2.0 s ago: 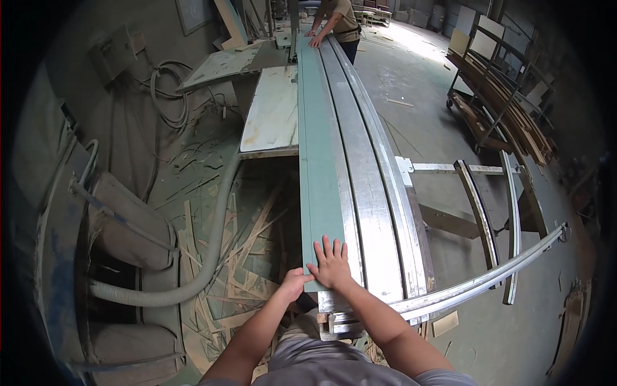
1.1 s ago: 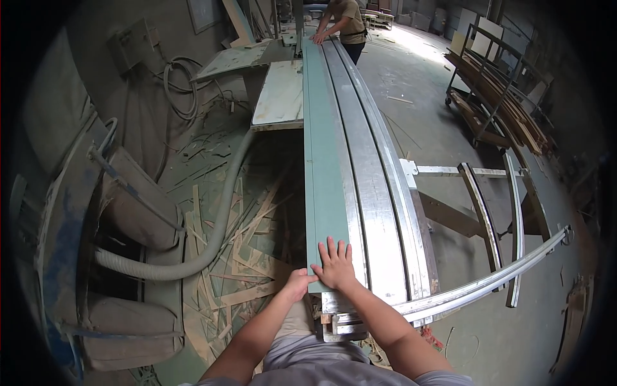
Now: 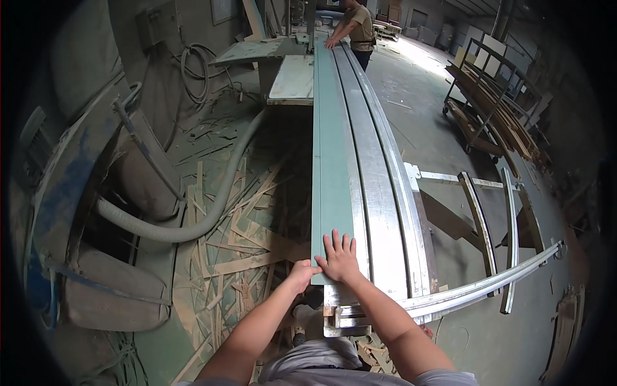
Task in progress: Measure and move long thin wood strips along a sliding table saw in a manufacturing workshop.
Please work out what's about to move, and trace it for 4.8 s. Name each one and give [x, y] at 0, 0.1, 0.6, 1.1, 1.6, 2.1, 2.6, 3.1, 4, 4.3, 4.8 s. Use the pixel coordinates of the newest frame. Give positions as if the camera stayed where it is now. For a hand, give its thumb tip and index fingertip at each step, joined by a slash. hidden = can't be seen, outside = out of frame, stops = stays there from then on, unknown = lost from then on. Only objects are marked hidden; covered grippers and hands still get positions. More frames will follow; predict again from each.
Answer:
narrow green wood strip: [316, 145] [317, 150] [319, 162] [322, 183] [322, 206] [323, 225] [320, 239] [323, 241] [302, 326] [288, 363] [259, 357]
wide green wood board: [333, 138] [334, 143] [337, 164] [342, 187] [344, 203] [345, 222] [346, 244] [382, 137] stops
aluminium sliding saw table with fence: [369, 160] [370, 162] [373, 173] [374, 190] [373, 199] [371, 209] [369, 220] stops
left hand: [322, 267]/[323, 265] [322, 275]/[323, 272] [321, 295]/[322, 290] [317, 321]/[319, 316] [315, 339]/[317, 334] [316, 349]/[318, 344] [317, 357]/[318, 352] [319, 359]/[320, 356] outside outside outside

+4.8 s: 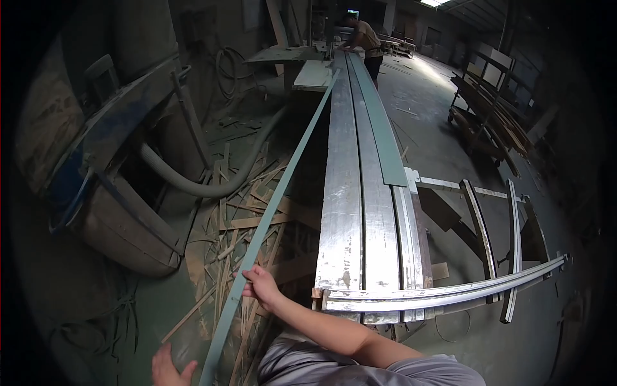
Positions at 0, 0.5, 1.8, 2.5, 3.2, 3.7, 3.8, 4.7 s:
narrow green wood strip: [265, 222] [263, 226] [284, 188] [429, 260] outside outside outside outside
left hand: [191, 363]/[170, 347] [222, 367]/[205, 358] [201, 383]/[187, 375] [210, 341]/[204, 328] [240, 321]/[247, 310] [257, 332]/[262, 323] [263, 340]/[268, 331] outside
right hand: [245, 271]/[243, 273] [262, 247]/[249, 256] [298, 165]/[289, 165] [480, 263]/[474, 245] outside outside outside unknown

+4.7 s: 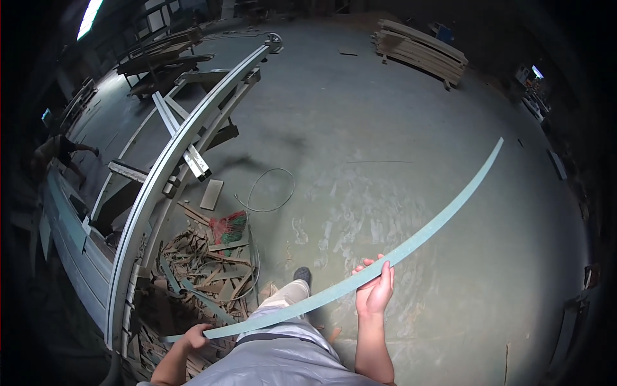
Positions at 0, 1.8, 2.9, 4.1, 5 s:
narrow green wood strip: [371, 272] [440, 57] [299, 52] [242, 42] [214, 41]
left hand: [209, 341]/[213, 329] [350, 148]/[346, 151] [315, 139]/[316, 143] [251, 105]/[252, 109] [227, 107]/[227, 110]
right hand: [390, 264]/[381, 256] [441, 57]/[438, 60] [339, 69]/[340, 72] [289, 47]/[291, 48] [244, 47]/[246, 48]

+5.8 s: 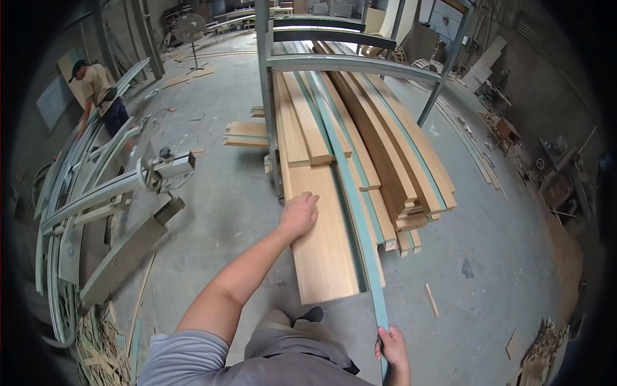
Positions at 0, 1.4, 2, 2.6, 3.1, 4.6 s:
narrow green wood strip: [353, 198] [331, 132] [297, 139] [302, 153] [303, 158] [302, 146]
left hand: [316, 215]/[316, 200] [305, 174]/[307, 163] [310, 182]/[315, 190] [299, 165]/[304, 173] [316, 217]/[320, 228] [309, 175]/[313, 186]
right hand: [381, 329]/[380, 339] [347, 268]/[343, 280] [323, 258]/[320, 264] [324, 304]/[320, 313] [319, 259]/[317, 271] [333, 310]/[329, 316]

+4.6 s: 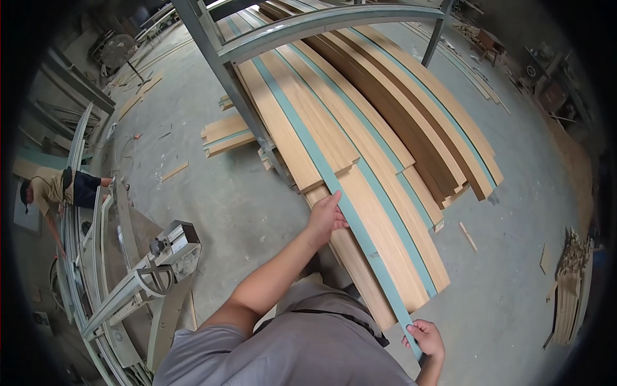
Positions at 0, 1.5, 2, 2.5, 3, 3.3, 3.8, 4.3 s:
narrow green wood strip: [325, 172] [290, 116] [281, 103] [281, 92] [277, 92] [286, 92] stops
left hand: [338, 192]/[347, 202] [270, 270]/[272, 272] [252, 312]/[252, 314] [250, 290]/[253, 292] [253, 294]/[255, 296] [255, 300]/[256, 302] [262, 291]/[264, 292] [307, 291]/[306, 290]
right hand: [407, 326]/[404, 331] [346, 203]/[344, 211] [333, 199]/[330, 175] [321, 167]/[322, 147] [322, 170]/[322, 151] [326, 166]/[324, 148] [349, 211]/[354, 188] [374, 241]/[376, 229]

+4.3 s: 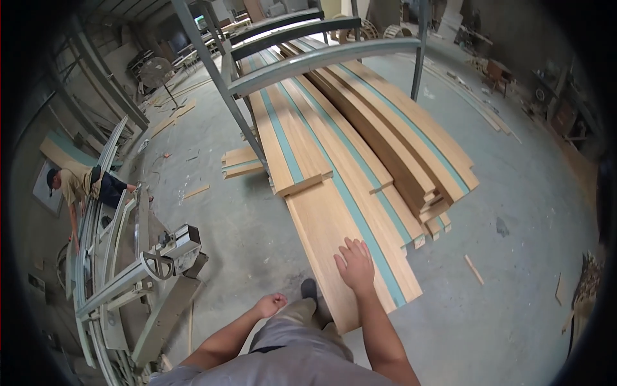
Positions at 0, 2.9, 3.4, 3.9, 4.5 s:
right hand: [338, 258]/[342, 248] outside outside unknown

